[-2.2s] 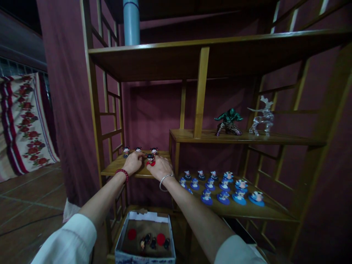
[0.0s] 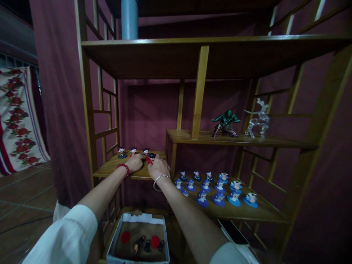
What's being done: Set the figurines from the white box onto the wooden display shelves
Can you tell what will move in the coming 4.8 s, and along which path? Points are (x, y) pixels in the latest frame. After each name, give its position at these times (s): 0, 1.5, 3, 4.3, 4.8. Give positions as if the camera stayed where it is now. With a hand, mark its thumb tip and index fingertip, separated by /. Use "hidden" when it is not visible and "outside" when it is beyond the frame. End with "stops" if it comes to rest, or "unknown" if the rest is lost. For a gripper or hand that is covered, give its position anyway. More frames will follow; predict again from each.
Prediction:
left hand: (140, 163)/(149, 159) (140, 162)/(149, 160) (145, 164)/(154, 162) (146, 166)/(145, 161) (144, 166)/(145, 165)
right hand: (152, 163)/(155, 159) (151, 168)/(151, 166) (151, 170)/(153, 165) (145, 170)/(144, 164) (145, 170)/(143, 166)

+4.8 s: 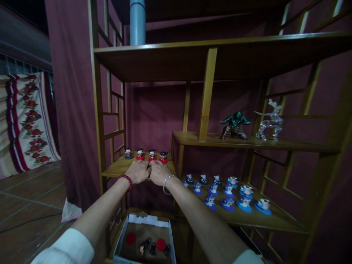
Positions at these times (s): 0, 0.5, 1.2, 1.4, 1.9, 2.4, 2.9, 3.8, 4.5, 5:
left hand: (151, 167)/(151, 166) (129, 164)/(131, 161) (134, 160)/(134, 156) stops
right hand: (152, 171)/(149, 167) (146, 168)/(141, 163) (135, 166)/(135, 164) (133, 165)/(135, 163) (132, 164)/(137, 162) (132, 164)/(138, 161) (132, 164)/(138, 162) (132, 163)/(137, 161) (137, 165)/(142, 163) (141, 166)/(147, 163)

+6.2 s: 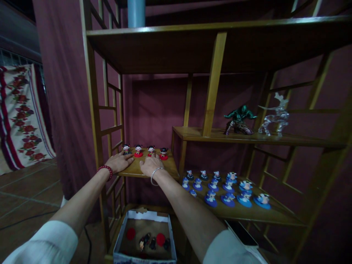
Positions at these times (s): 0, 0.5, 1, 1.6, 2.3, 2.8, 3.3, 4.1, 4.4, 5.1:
left hand: (134, 159)/(133, 155) (134, 158)/(133, 155) (134, 158)/(133, 155) (134, 158)/(133, 155) (126, 162)/(126, 162) (129, 164)/(128, 158) unknown
right hand: (141, 162)/(148, 160) (141, 162)/(147, 161) (141, 161)/(146, 161) (141, 161)/(146, 162) (140, 165)/(139, 165) (134, 166)/(135, 164) stops

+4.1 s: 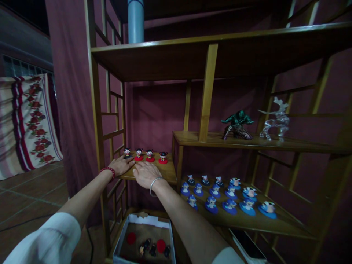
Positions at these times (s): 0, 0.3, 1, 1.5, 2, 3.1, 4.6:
left hand: (135, 162)/(134, 158) (134, 163)/(134, 159) (134, 162)/(134, 159) (130, 161)/(133, 158) (133, 165)/(142, 159) (134, 165)/(143, 159) (147, 169)/(147, 164)
right hand: (134, 169)/(135, 166) (135, 169)/(135, 167) (135, 169)/(135, 166) (134, 169)/(135, 168) (135, 169)/(136, 168) (142, 168)/(144, 167) (151, 170)/(155, 169)

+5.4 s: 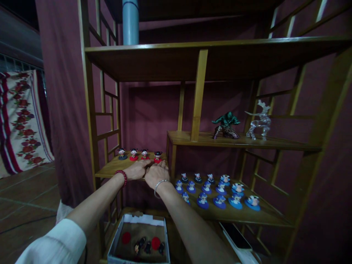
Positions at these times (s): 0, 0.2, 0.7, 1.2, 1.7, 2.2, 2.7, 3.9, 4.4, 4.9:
left hand: (148, 170)/(155, 162) (147, 169)/(156, 162) (147, 168)/(156, 161) (147, 168)/(156, 162) (145, 169)/(152, 165) (142, 174)/(149, 169) (143, 173)/(150, 169) (155, 169)/(155, 169) (156, 167)/(157, 166) (156, 168)/(157, 166)
right hand: (150, 169)/(157, 163) (150, 172)/(157, 164) (151, 170)/(158, 163) (150, 170)/(157, 163) (150, 169)/(151, 171) (149, 170)/(151, 167) (148, 171)/(152, 165) (154, 158)/(154, 149) (156, 160)/(156, 152) (158, 159)/(156, 153)

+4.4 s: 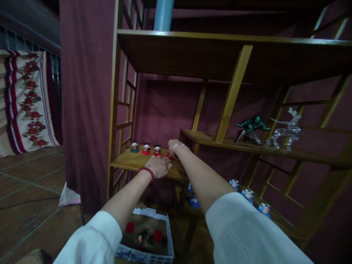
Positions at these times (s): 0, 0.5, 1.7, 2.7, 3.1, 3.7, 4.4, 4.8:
left hand: (173, 164)/(172, 163) (173, 165)/(172, 163) (167, 167)/(167, 167) (165, 166)/(163, 160) (164, 165)/(162, 160) (166, 167)/(164, 165) (168, 180)/(168, 171) (166, 194)/(169, 178)
right hand: (171, 157)/(170, 149) (172, 157)/(169, 150) (165, 158)/(163, 151) (169, 175)/(166, 165) (169, 175)/(165, 165) (169, 175)/(165, 166) (171, 187)/(167, 173) (169, 200)/(165, 184)

